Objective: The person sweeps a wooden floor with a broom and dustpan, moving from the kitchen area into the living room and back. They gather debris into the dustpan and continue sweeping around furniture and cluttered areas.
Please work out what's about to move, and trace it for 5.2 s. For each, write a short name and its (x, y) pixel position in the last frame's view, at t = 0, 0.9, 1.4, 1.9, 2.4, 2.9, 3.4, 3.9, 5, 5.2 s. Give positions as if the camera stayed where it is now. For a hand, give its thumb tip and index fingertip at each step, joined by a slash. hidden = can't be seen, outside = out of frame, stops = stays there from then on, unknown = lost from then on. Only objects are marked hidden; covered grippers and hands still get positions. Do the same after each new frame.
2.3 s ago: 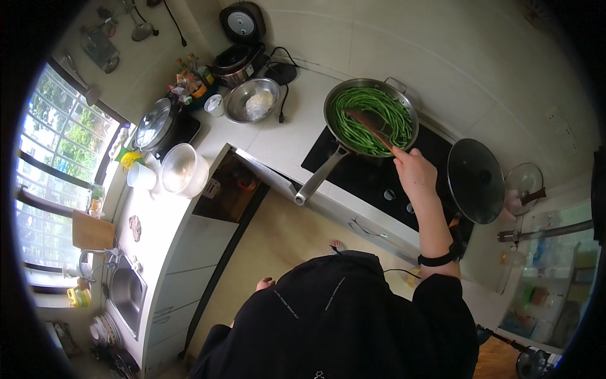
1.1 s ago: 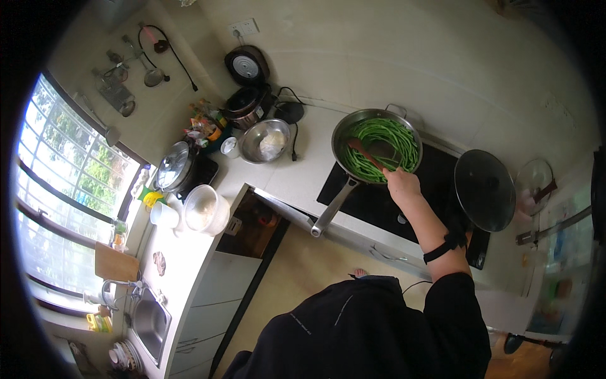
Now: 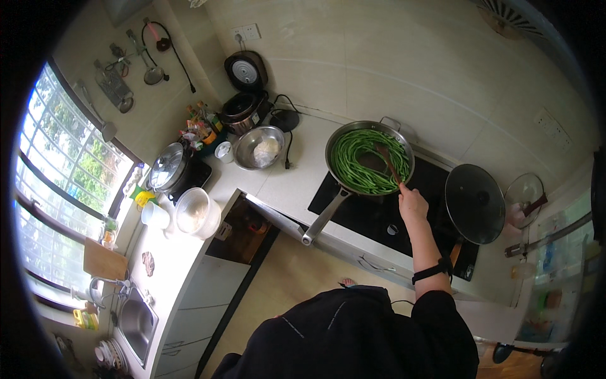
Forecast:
wooden spatula: (391, 167) (196, 250) (173, 262) (160, 264) stops
left hand: (287, 314)/(285, 314) (275, 343)/(274, 342) (289, 348)/(291, 349) (277, 358)/(282, 359) outside outside outside/(232, 378) outside outside outside
right hand: (402, 196)/(403, 185) (238, 258)/(238, 261) (186, 259)/(189, 263) (194, 326)/(185, 329) outside outside outside outside outside outside

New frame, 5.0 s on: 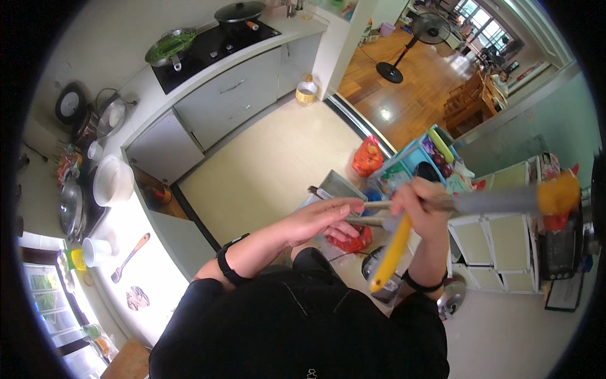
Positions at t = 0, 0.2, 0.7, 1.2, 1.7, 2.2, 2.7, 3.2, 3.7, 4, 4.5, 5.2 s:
broom with grey and yellow handle: (417, 204) (350, 142) (325, 115) (372, 92) (407, 88) (389, 88) (352, 80) (407, 111) (411, 115) (419, 114) (423, 140) (427, 105)
grey long-handled dustpan: (336, 194) (322, 172) (302, 131) (336, 106) (364, 100) (361, 100) (351, 99) (357, 92) (371, 89) (383, 88) (399, 89) (399, 86)
left hand: (346, 207)/(360, 204) (338, 146)/(347, 147) (349, 93)/(350, 88) (376, 61)/(379, 61) (385, 53)/(385, 53) (387, 49)/(385, 50) (385, 49)/(381, 50) (396, 45)/(389, 45) (409, 44)/(404, 44) (420, 45)/(415, 45) (427, 45)/(425, 46) (429, 48)/(429, 50)
right hand: (399, 190)/(401, 201) (328, 134)/(334, 140) (349, 75)/(352, 79) (389, 46)/(389, 47) (425, 52)/(421, 51) (400, 58)/(399, 60) (377, 60)/(376, 61) (426, 88)/(424, 89) (437, 96)/(435, 96) (439, 98)/(437, 97) (437, 106)/(438, 105) (441, 82)/(441, 84)

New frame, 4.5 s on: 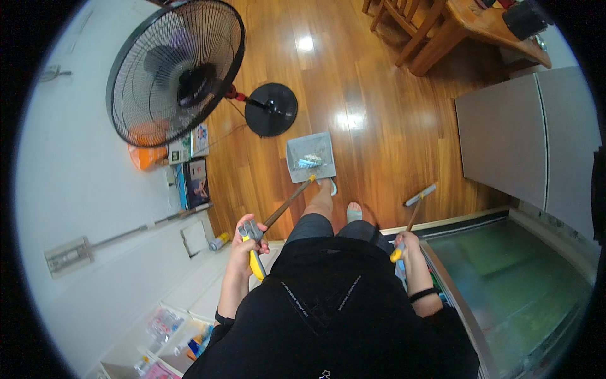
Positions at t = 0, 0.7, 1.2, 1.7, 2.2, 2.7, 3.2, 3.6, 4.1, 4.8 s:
broom with grey and yellow handle: (411, 222) (357, 96) (365, 80) (343, 44) (308, 6) outside outside outside outside outside
grey long-handled dustpan: (311, 157) (293, 102) (327, 69) (301, 28) (278, 18) (275, 3) outside outside (221, 1) outside
left hand: (257, 249)/(251, 216) (256, 183)/(256, 156) (312, 133)/(300, 116) (292, 81)/(280, 71) (292, 54)/(280, 51) (297, 16)/(279, 22) outside/(256, 4) (250, 0)/(237, 9) outside/(221, 10) outside
right hand: (399, 232)/(401, 234) (356, 120)/(359, 115) (360, 94)/(362, 92) (343, 57)/(342, 55) (325, 15)/(322, 15) outside outside outside outside outside

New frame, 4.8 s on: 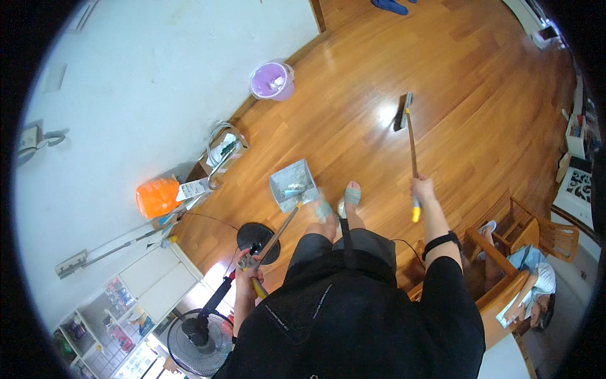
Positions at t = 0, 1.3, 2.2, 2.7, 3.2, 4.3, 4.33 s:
broom with grey and yellow handle: (413, 154) (374, 41) (468, 43) (463, 8) outside outside outside
grey long-handled dustpan: (294, 186) (336, 55) outside outside outside outside outside
left hand: (255, 271)/(248, 251) (292, 89)/(286, 78) outside outside outside outside outside
right hand: (411, 178)/(411, 175) (383, 53)/(383, 58) (476, 58)/(476, 63) (468, 12)/(468, 14) outside outside outside

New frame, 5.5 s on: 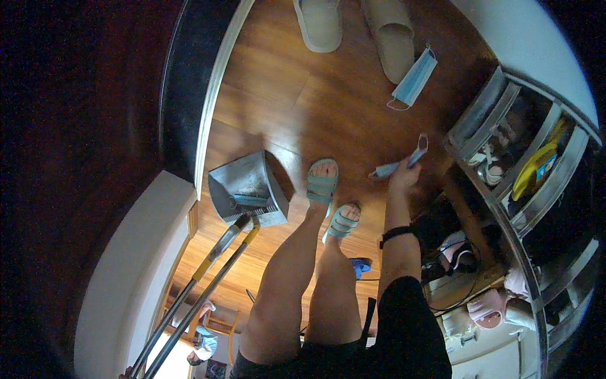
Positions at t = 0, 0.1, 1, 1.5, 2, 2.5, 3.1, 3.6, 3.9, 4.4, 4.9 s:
broom with grey and yellow handle: (202, 298) (201, 300) (180, 360) outside outside (105, 366) outside outside outside hidden hidden
grey long-handled dustpan: (247, 189) (247, 189) (208, 252) outside outside outside outside outside outside hidden hidden
blue face mask: (400, 164) (412, 142) (409, 161) hidden hidden hidden hidden hidden hidden hidden hidden
blue face mask: (415, 78) (415, 78) (409, 157) hidden hidden hidden hidden hidden hidden hidden hidden
left hand: outside/(128, 371) (130, 378)/(127, 370) (171, 377)/(161, 368) outside outside (131, 374)/(118, 362) outside outside outside outside outside
right hand: (407, 157)/(413, 159) (415, 138)/(423, 140) (405, 181)/(410, 172) outside unknown

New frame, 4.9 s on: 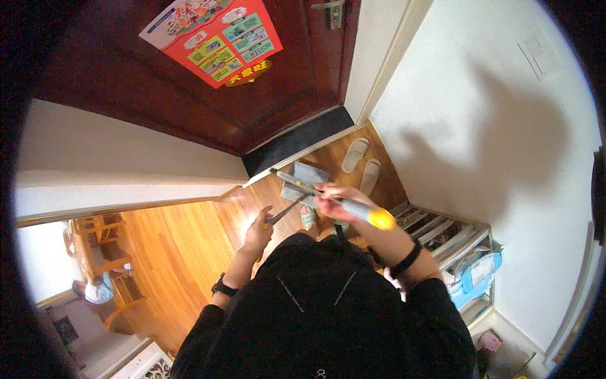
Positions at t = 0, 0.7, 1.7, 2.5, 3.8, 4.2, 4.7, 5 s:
broom with grey and yellow handle: (327, 196) (347, 135) (292, 180) (288, 195) (187, 229) (191, 258) (157, 251) (151, 213)
grey long-handled dustpan: (305, 183) (259, 193) (253, 210) (224, 246) (202, 294) (189, 293) (180, 301) (179, 299)
left hand: (272, 224)/(271, 208) (242, 250)/(235, 240) (256, 286)/(244, 286) (236, 315)/(227, 315) (232, 334)/(228, 337) (219, 332)/(217, 338) (206, 329)/(206, 336) (200, 327)/(202, 329)
right hand: (322, 195)/(315, 189) (348, 144)/(348, 148) (298, 185)/(303, 185) (292, 206)/(293, 206) (197, 234)/(197, 232) (198, 264)/(199, 263) (163, 242)/(166, 241) (157, 211)/(161, 211)

